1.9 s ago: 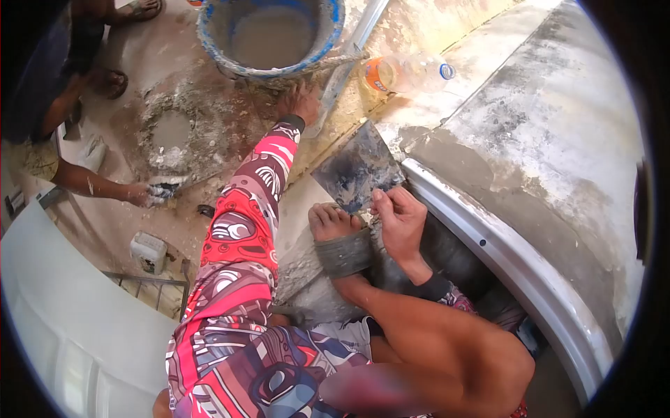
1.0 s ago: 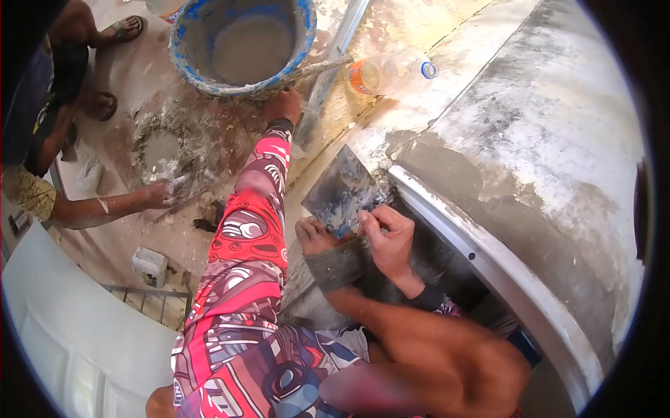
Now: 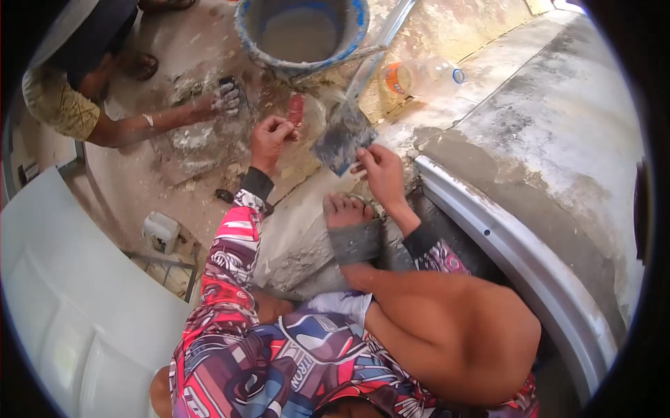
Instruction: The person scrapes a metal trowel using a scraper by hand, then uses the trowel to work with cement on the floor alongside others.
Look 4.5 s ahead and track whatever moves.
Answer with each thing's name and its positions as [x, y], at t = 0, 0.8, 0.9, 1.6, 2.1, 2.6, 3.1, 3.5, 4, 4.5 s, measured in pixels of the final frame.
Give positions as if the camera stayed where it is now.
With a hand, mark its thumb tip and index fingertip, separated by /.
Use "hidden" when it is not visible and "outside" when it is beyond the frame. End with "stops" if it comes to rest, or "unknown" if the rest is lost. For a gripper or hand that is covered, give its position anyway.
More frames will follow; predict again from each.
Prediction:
flat rectangular metal trowel blade: [343, 139] [274, 131] [272, 133] [273, 136] [278, 135] [271, 126] [272, 125] [273, 134] [278, 127] [274, 127]
small red scraper: [295, 113] [275, 143] [274, 143] [253, 125] [258, 120] [268, 123] [267, 122] [252, 120] [259, 119] [257, 116]
left hand: [290, 123]/[291, 125] [273, 150]/[275, 144] [275, 148]/[277, 146] [254, 130]/[252, 125] [259, 127]/[256, 123] [265, 129]/[264, 124] [265, 130]/[265, 124] [252, 127]/[252, 123] [257, 127]/[258, 125] [254, 123]/[253, 121]
right hand: [361, 152]/[360, 163] [288, 139]/[290, 139] [288, 139]/[290, 138] [287, 141]/[288, 139] [287, 138]/[283, 132] [286, 133]/[280, 126] [286, 133]/[281, 127] [285, 136]/[281, 127] [288, 131]/[279, 123] [283, 133]/[275, 125]

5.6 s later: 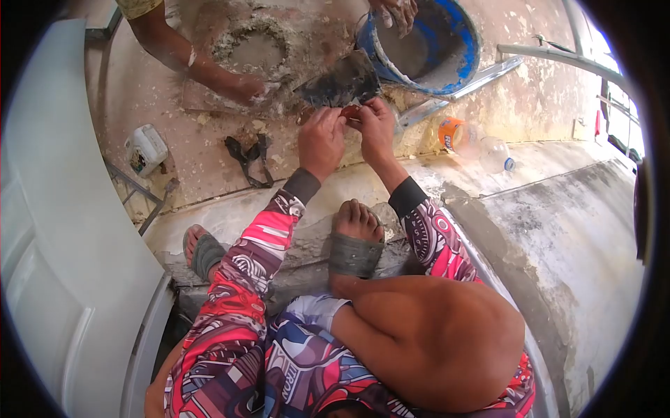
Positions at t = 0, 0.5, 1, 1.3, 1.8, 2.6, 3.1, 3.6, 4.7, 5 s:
flat rectangular metal trowel blade: [341, 84] [347, 77] [347, 81] [349, 88] [345, 85] [340, 95] [346, 99] [340, 98] [334, 112] [334, 103]
small red scraper: [350, 112] [334, 102] [355, 105] [324, 97] [349, 107] [342, 119] [334, 106] [336, 113] [320, 94] [334, 140]
left hand: [341, 120]/[342, 112] [328, 113]/[330, 107] [352, 115]/[352, 110] [326, 106]/[327, 102] [341, 114]/[346, 111] [339, 130]/[337, 124] [328, 117]/[328, 111] [322, 120]/[326, 113] [305, 112]/[315, 95] [313, 152]/[328, 141]
right hand: [359, 106]/[358, 108] [370, 83]/[358, 97] [372, 92]/[356, 106] [371, 98]/[355, 104] [367, 97]/[351, 102] [366, 100]/[356, 112] [367, 104]/[361, 120] [364, 99]/[355, 115] [358, 106]/[344, 114] [359, 103]/[350, 116]

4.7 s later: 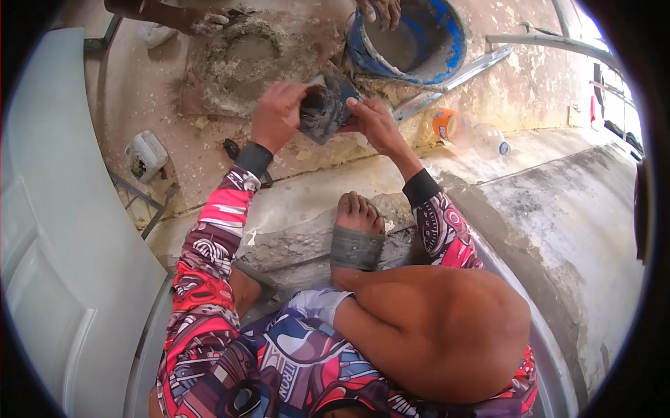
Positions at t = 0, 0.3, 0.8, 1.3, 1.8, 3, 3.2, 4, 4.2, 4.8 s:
flat rectangular metal trowel blade: [328, 106] [327, 97] [335, 93] [329, 92] [326, 117] [338, 107] [340, 113] [349, 101] [353, 102] [338, 97]
small red scraper: [313, 89] [329, 132] [337, 102] [339, 108] [317, 77] [332, 98] [296, 74] [279, 108] [291, 109] [320, 109]
left hand: [299, 106]/[308, 89] [309, 144]/[322, 132] [318, 118]/[330, 104] [319, 124]/[331, 111] [305, 92]/[313, 76] [324, 119]/[329, 105] [291, 83]/[291, 76] [280, 109]/[281, 92] [287, 109]/[283, 104] [314, 117]/[309, 103]
right hand: [350, 98]/[337, 108] [351, 95]/[343, 109] [353, 113]/[341, 109] [346, 121]/[337, 115] [345, 132]/[340, 120] [348, 131]/[345, 129] [357, 130]/[354, 124] [357, 107]/[362, 102] [359, 109]/[364, 105] [349, 112]/[357, 108]

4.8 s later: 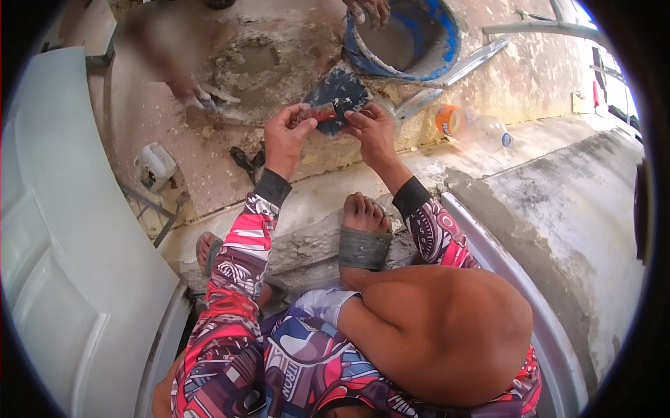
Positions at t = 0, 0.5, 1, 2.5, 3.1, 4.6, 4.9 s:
flat rectangular metal trowel blade: [336, 99] [338, 96] [331, 99] [341, 122] [329, 115] [337, 89] [347, 87]
small red scraper: [319, 113] [319, 115] [326, 106] [343, 98] [307, 82] [347, 119] [325, 105]
left hand: [314, 121]/[308, 107] [313, 124]/[317, 115] [321, 122]/[328, 108] [336, 103]/[343, 98] [306, 90]/[305, 87] [344, 126]/[345, 118] [321, 115]/[322, 107]
right hand: [348, 113]/[355, 109] [347, 113]/[346, 103] [342, 120]/[338, 104] [346, 130]/[339, 119] [348, 129]/[341, 116] [358, 105]/[359, 116] [365, 103]/[366, 116]

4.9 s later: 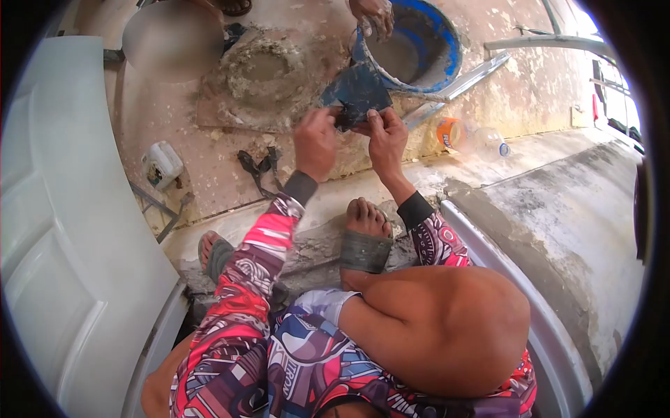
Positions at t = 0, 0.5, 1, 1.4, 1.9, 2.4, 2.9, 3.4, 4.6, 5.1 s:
flat rectangular metal trowel blade: [355, 96] [353, 103] [357, 107] [360, 100] [359, 104] [357, 103] [351, 114] [381, 122] [411, 131] [403, 136]
small red scraper: [334, 111] [335, 116] [322, 116] [328, 108] [323, 102] [336, 106] [315, 95] [301, 120] [340, 71] hidden
left hand: [330, 120]/[331, 113] [328, 125]/[332, 116] [314, 125]/[319, 114] [320, 118]/[326, 108] [317, 119]/[325, 108] [328, 120]/[334, 110] [309, 103]/[312, 94] [302, 125]/[298, 121] [337, 64]/[344, 62] [296, 157]/[294, 145]
right hand: [371, 112]/[371, 123] [363, 114]/[362, 112] [361, 117]/[354, 122] [365, 109]/[355, 112] [363, 114]/[355, 116] [357, 117]/[354, 128] [357, 123]/[350, 129] [384, 131]/[378, 133] [415, 138]/[407, 137] [407, 143]/[400, 149]

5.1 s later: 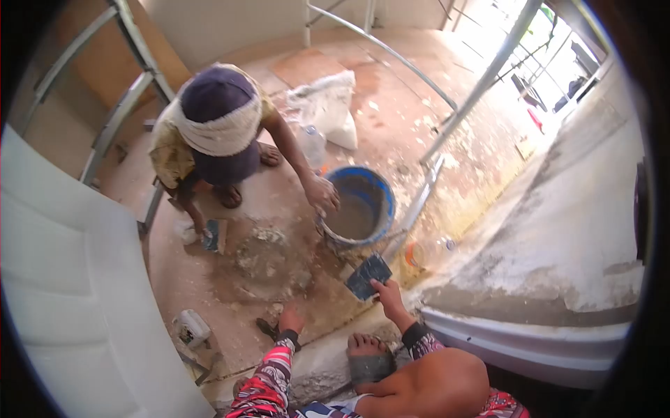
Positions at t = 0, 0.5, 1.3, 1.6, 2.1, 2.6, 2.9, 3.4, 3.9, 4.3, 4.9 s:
flat rectangular metal trowel blade: [368, 277] [376, 275] [368, 281] [360, 280] [371, 280] [364, 272] [362, 270] [341, 285] [303, 290] [287, 287] [273, 326]
left hand: [300, 315]/[297, 307] [298, 310]/[294, 303] [305, 303]/[301, 299] [288, 299]/[283, 293] [306, 298]/[299, 290] [290, 286]/[284, 282] [299, 291]/[296, 287] [345, 314]/[332, 293] [300, 301]/[300, 296] [285, 294]/[286, 287] [272, 328]/[271, 324]
right hand: [373, 281]/[371, 286] [380, 280]/[383, 285] [373, 291]/[375, 299] [364, 288]/[371, 277] [366, 292]/[378, 287] [370, 277]/[377, 285] [369, 275]/[374, 283] [346, 289]/[351, 298] [335, 280]/[337, 270] [322, 276]/[322, 267] [328, 243]/[331, 237]

